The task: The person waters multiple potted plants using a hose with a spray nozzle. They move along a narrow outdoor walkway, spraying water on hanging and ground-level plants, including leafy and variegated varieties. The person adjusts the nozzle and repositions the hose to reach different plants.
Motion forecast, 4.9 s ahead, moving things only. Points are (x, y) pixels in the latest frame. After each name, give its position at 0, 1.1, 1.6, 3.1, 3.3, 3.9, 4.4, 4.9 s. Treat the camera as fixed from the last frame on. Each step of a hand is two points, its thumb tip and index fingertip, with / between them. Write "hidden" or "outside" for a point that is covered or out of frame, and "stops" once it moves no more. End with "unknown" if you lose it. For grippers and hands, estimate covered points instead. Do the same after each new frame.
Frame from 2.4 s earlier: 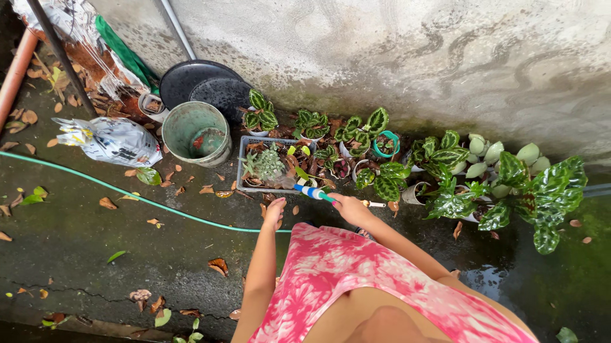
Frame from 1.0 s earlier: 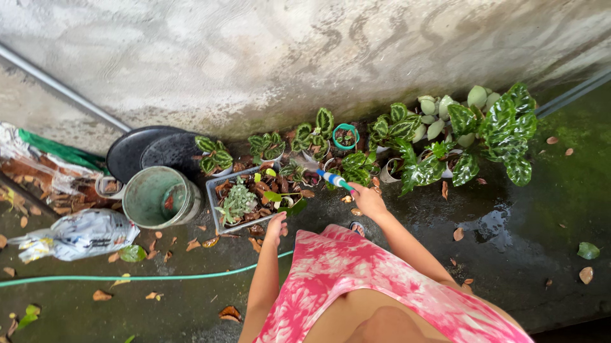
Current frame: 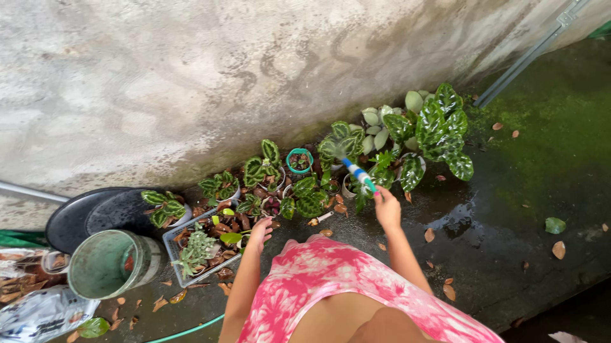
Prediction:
green garden hose with blue and white spray nozzle: (361, 175) (318, 195) (311, 185) (293, 203) (266, 204) (178, 220) (171, 285) (176, 257)
left hand: (272, 213)/(273, 211) (248, 185)/(257, 177) (239, 184)/(242, 177) (226, 224)/(228, 218) (268, 209)/(280, 214) (193, 223)/(207, 225) (177, 279)/(182, 285) (182, 256)/(199, 263)
right hand: (375, 194)/(377, 187) (361, 208)/(353, 198) (349, 203)/(341, 194) (317, 209)/(312, 202) (294, 208)/(286, 202) (273, 216)/(272, 202) (282, 223)/(280, 207) (270, 221)/(268, 206)

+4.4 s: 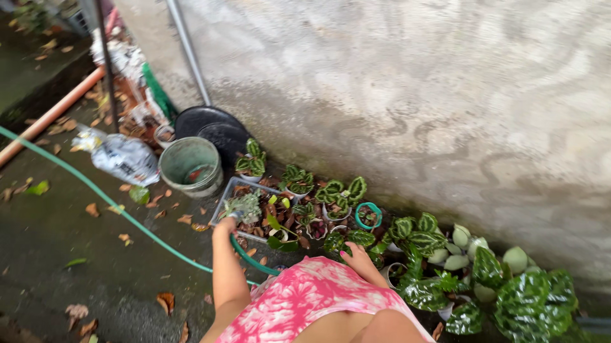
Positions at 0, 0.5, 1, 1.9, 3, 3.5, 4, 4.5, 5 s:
green garden hose with blue and white spray nozzle: (234, 218) (250, 203) (247, 211) (205, 263) outside outside outside outside outside
left hand: (241, 219)/(239, 225) (255, 206)/(259, 222) (256, 203)/(262, 208) (230, 253)/(237, 253) outside outside outside outside outside
right hand: (340, 252)/(347, 239) (333, 241)/(340, 229) (306, 228)/(311, 218) (251, 273)/(242, 262) outside outside outside outside outside

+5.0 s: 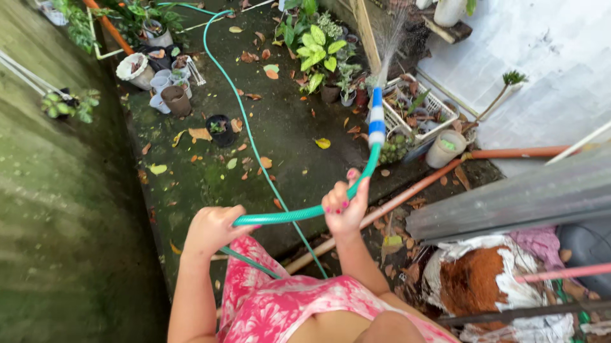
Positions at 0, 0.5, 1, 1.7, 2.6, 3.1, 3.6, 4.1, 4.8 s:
green garden hose with blue and white spray nozzle: (377, 126) (286, 23) outside outside outside outside outside outside outside
left hand: (257, 224)/(236, 222) (189, 81)/(176, 83) outside outside outside outside outside outside outside
right hand: (368, 180)/(352, 177) (285, 68)/(274, 68) outside outside outside outside outside outside outside

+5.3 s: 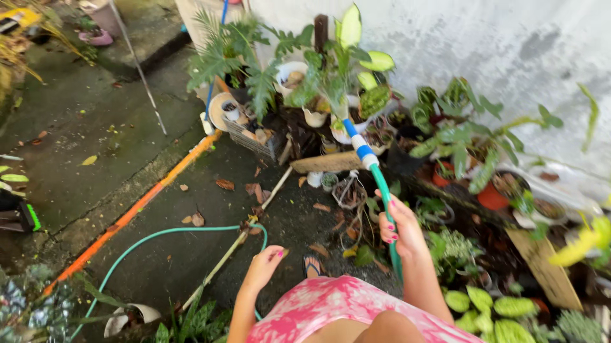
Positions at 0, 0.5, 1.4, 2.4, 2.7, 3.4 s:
green garden hose with blue and white spray nozzle: (363, 151) (319, 119) (363, 162) (406, 241) (333, 167) (250, 75)
left hand: (281, 255)/(281, 250) (289, 172)/(289, 169) (306, 133)/(310, 128) (318, 154)/(323, 151) (312, 157)/(315, 153) (222, 176)/(218, 171)
right hand: (391, 204)/(378, 194) (347, 154)/(336, 151) (353, 196)/(363, 190) (400, 254)/(412, 255) (350, 197)/(351, 187) (282, 107)/(281, 94)

